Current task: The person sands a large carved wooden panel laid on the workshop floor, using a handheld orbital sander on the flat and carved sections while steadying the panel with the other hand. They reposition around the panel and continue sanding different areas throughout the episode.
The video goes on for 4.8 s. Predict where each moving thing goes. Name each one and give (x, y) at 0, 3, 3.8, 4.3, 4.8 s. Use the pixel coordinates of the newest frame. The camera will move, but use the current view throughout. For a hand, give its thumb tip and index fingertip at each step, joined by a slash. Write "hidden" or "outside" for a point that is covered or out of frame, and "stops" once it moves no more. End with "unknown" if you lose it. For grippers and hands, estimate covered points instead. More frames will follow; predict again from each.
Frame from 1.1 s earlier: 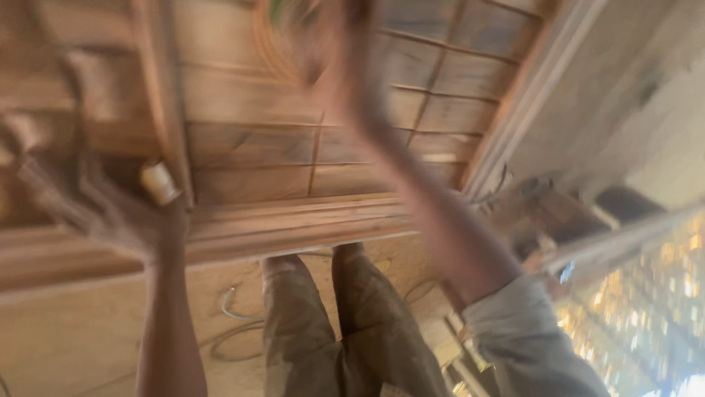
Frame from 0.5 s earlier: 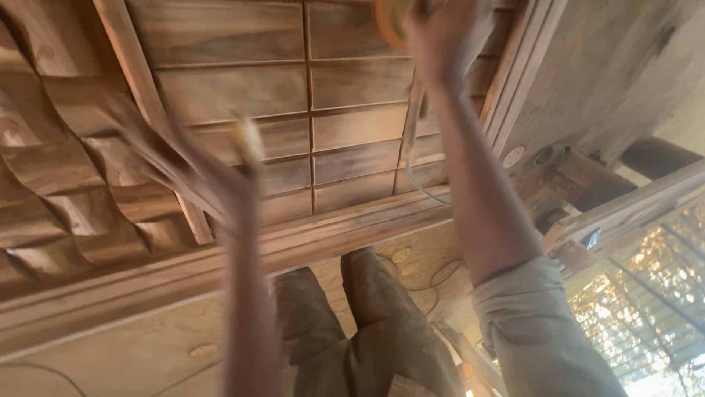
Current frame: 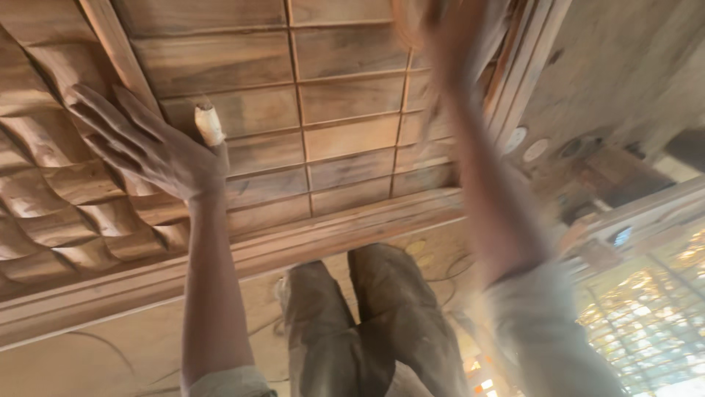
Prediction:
orbital sander with orange pad: (432, 17) (390, 65) (415, 119) (428, 146) (372, 148)
left hand: (203, 104)/(105, 87) (176, 90)/(80, 79) (188, 95)/(96, 85) (196, 112)/(91, 82) (177, 123)/(118, 101)
right hand: (414, 11)/outside (388, 55)/(403, 45) unknown

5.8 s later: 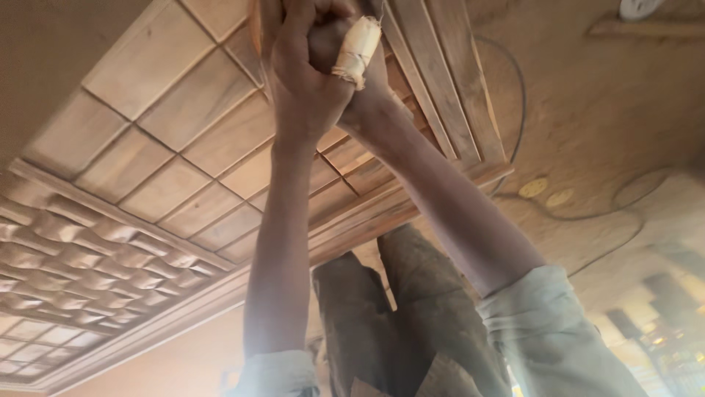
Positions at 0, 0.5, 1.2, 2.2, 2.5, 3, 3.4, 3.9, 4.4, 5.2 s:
orbital sander with orange pad: (314, 33) (256, 3) (308, 25) (396, 145) (374, 106) (405, 142) (377, 151) (226, 238) (239, 230) (395, 123)
left hand: (354, 37)/(333, 14) outside (339, 33)/(326, 16) (441, 165)/(425, 157) (418, 123)/(406, 117) (452, 165)/(441, 157) (440, 160)/(421, 148) (248, 244)/(233, 244) (245, 249)/(237, 247) (438, 136)/(420, 137)
right hand: (278, 80)/(280, 65) (253, 57)/(256, 29) (269, 64)/(285, 41) (358, 195)/(367, 182) (332, 165)/(339, 151) (376, 190)/(381, 179) (332, 221)/(336, 209) (229, 236)/(225, 229) (270, 238)/(268, 231) (400, 145)/(401, 131)

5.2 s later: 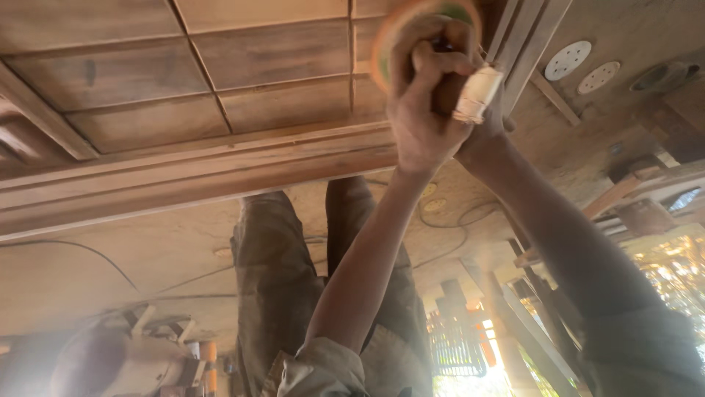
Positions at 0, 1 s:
orbital sander with orange pad: (430, 53) (232, 66)
left hand: (482, 85)/(466, 77) (276, 89)/(245, 76)
right hand: (411, 85)/(414, 71) (252, 100)/(238, 72)

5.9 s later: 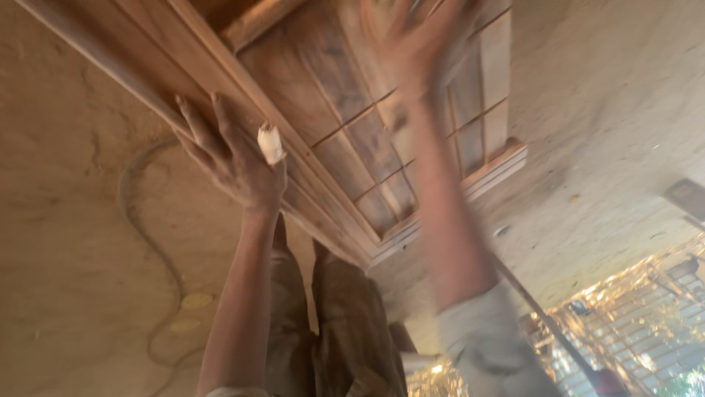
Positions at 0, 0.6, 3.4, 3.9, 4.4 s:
orbital sander with orange pad: (402, 22) (417, 56) hidden (369, 175) (440, 178)
left hand: (262, 120)/(216, 94) (272, 123)/(227, 92) (255, 125)/(196, 95) (284, 121)/(222, 86) (268, 130)/(215, 90)
right hand: outside (400, 57)/(431, 22) unknown

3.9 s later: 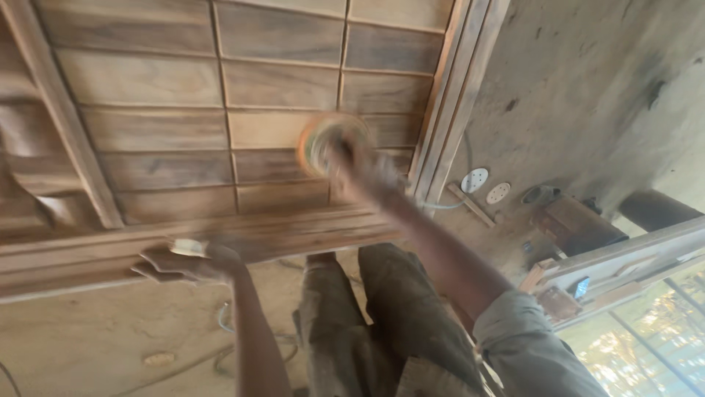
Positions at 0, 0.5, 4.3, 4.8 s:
orbital sander with orange pad: (336, 147) (399, 87) (295, 86) (311, 125)
left hand: (159, 222)/(107, 241) (168, 228)/(111, 244) (176, 217)/(125, 232) (188, 214)/(144, 231)
right hand: (328, 182)/(323, 139) (381, 80)/(393, 74) (296, 99)/(289, 77) (315, 144)/(309, 116)

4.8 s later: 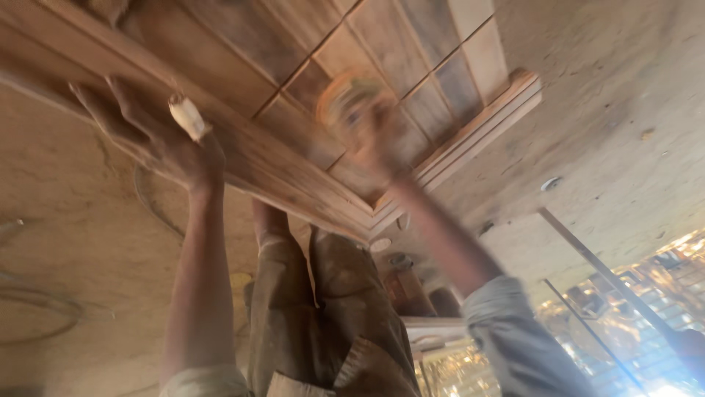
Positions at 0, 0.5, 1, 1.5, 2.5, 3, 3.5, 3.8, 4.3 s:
orbital sander with orange pad: (356, 110) (303, 71) (273, 59) (237, 46) (307, 92) (327, 47) outside (215, 52) outside
left hand: (182, 101)/(111, 80) (224, 116)/(148, 101) outside outside outside outside outside outside outside
right hand: (344, 127)/(363, 103) (307, 98)/(321, 82) outside (230, 83)/(235, 46) (286, 98)/(307, 74) unknown

